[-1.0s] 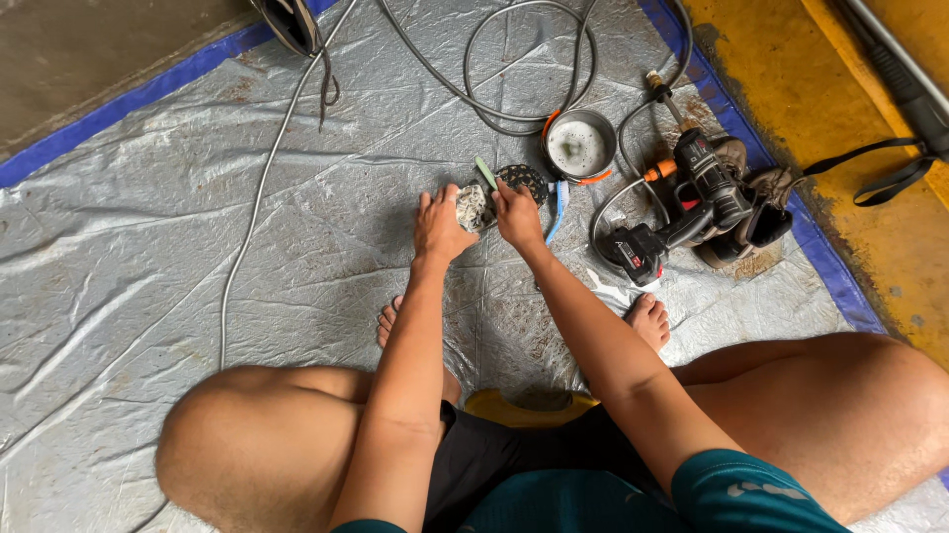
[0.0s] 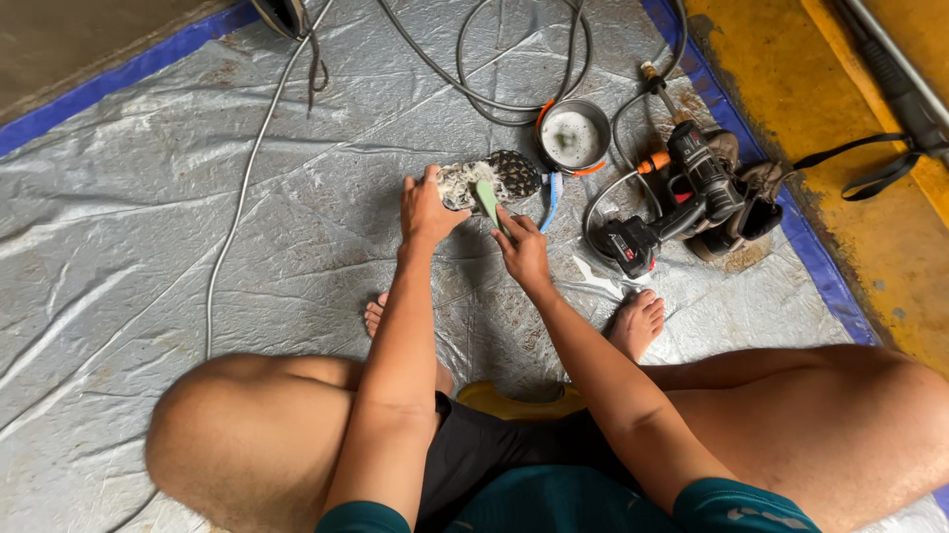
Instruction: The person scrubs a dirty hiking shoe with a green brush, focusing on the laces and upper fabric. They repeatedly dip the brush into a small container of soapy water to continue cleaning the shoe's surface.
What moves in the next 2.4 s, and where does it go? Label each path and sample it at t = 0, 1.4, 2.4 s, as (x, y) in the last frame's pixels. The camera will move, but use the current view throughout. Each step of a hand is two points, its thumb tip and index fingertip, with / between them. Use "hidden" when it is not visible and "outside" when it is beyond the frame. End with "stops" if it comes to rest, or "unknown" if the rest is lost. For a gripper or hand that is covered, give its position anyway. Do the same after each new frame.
green scrub brush: (488, 200) (458, 191) (462, 168)
left hand: (470, 214)/(440, 173) (461, 199)/(433, 163) (470, 201)/(432, 155)
right hand: (492, 231)/(497, 207) (471, 221)/(465, 197) (475, 193)/(469, 174)

